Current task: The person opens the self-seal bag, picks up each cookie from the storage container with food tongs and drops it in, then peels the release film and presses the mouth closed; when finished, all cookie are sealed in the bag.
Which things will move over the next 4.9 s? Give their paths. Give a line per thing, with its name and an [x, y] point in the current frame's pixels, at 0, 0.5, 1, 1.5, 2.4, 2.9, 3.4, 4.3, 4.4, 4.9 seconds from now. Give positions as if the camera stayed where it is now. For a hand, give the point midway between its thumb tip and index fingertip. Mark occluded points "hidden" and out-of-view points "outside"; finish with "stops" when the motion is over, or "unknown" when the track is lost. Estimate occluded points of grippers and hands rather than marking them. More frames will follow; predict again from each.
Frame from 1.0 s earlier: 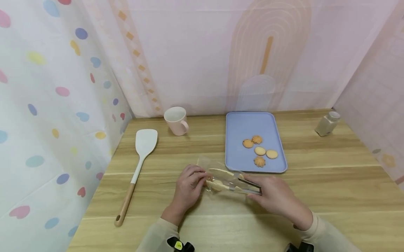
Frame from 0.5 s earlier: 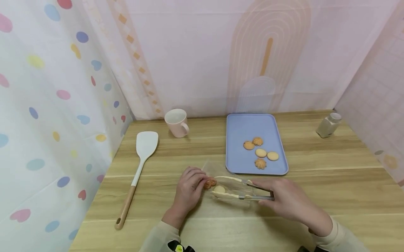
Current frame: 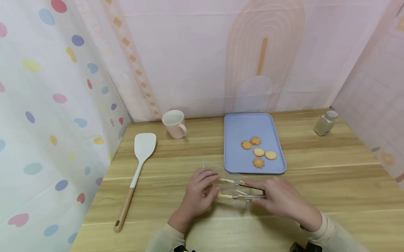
food tongs with cream tips: [241, 190] [246, 191] [257, 188] [269, 192] [292, 177] [286, 175] [279, 168] [267, 167] stops
clear self-seal bag: [222, 185] [220, 185] [224, 187] [212, 184] [205, 185] stops
flower-shaped golden cookie: [258, 162] [258, 162] [258, 162] [258, 162] [258, 162] [258, 162] [253, 159] [239, 157] stops
pale round cookie: [219, 191] [221, 192] [223, 193] [209, 186] [202, 185] stops
left hand: [211, 181] [218, 184] [217, 183] [198, 175] [195, 181] stops
right hand: [237, 191] [241, 191] [258, 190] [270, 195] [290, 180] [284, 177] [277, 172] [266, 171] [266, 171] [263, 168]

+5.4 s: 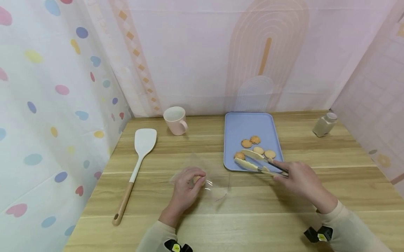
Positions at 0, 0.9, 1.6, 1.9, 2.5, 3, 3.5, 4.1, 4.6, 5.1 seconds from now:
food tongs with cream tips: [264, 165] [261, 190] [228, 183] [224, 182] [229, 185] [220, 183] [230, 184] [268, 181] [283, 162] [275, 162]
flower-shaped golden cookie: [240, 156] [229, 181] hidden hidden hidden hidden hidden hidden hidden hidden
right hand: [263, 168] [263, 193] [227, 185] [221, 184] [225, 187] [216, 185] [231, 186] [269, 185] [282, 166] [274, 166]

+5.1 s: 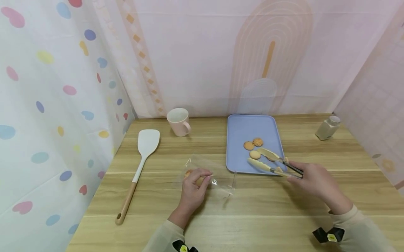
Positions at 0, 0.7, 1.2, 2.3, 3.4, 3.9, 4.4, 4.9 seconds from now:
food tongs with cream tips: [278, 165] [276, 165] [275, 164] [263, 181] [262, 206] [264, 193] [269, 188] [274, 194]
pale round cookie: [255, 154] [253, 155] [252, 156] hidden [231, 202] [233, 186] [243, 190] [243, 190]
right hand: [277, 168] [274, 167] [273, 168] [266, 185] [264, 208] [268, 198] [273, 192] [277, 197]

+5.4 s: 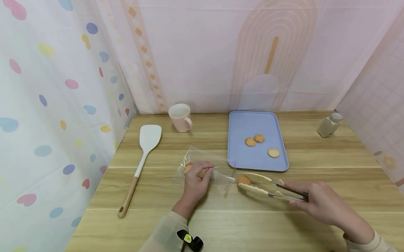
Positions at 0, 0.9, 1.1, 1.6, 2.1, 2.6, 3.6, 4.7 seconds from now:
food tongs with cream tips: [273, 188] [226, 173] [224, 173] [229, 177] [226, 176] [271, 183] [285, 165] [286, 164]
pale round cookie: [274, 153] [274, 153] [274, 153] [274, 153] [274, 153] [274, 153] [264, 153] [264, 153]
right hand: [274, 192] [224, 177] [220, 176] [228, 180] [224, 179] [273, 187] [285, 169] [285, 168]

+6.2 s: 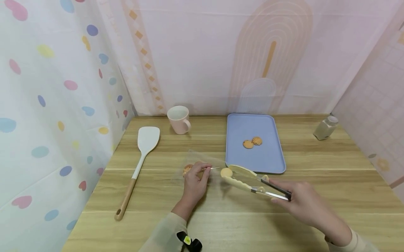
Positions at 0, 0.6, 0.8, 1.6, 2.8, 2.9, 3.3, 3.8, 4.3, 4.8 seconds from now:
food tongs with cream tips: [256, 183] [237, 178] [231, 177] [225, 178] [232, 181] [238, 183] [266, 175] [283, 152] [278, 149] [276, 149]
pale round cookie: [226, 173] [213, 171] hidden hidden hidden hidden hidden hidden hidden hidden
right hand: [258, 188] [238, 182] [230, 180] [223, 180] [232, 184] [239, 185] [268, 178] [282, 157] [276, 154] [274, 154]

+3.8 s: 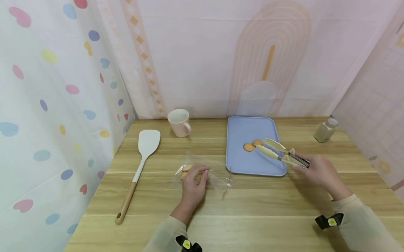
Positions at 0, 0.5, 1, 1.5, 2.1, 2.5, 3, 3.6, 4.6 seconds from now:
food tongs with cream tips: [283, 154] [278, 152] [276, 151] [279, 153] [268, 176] [255, 186] [247, 183] [229, 181] [226, 182]
ridged golden cookie: [257, 143] [257, 143] [257, 142] [259, 143] [240, 164] [227, 178] [220, 177] [208, 175] hidden
right hand: [283, 160] [277, 156] [274, 157] [278, 160] [270, 182] [258, 190] [248, 186] [228, 184] [222, 184]

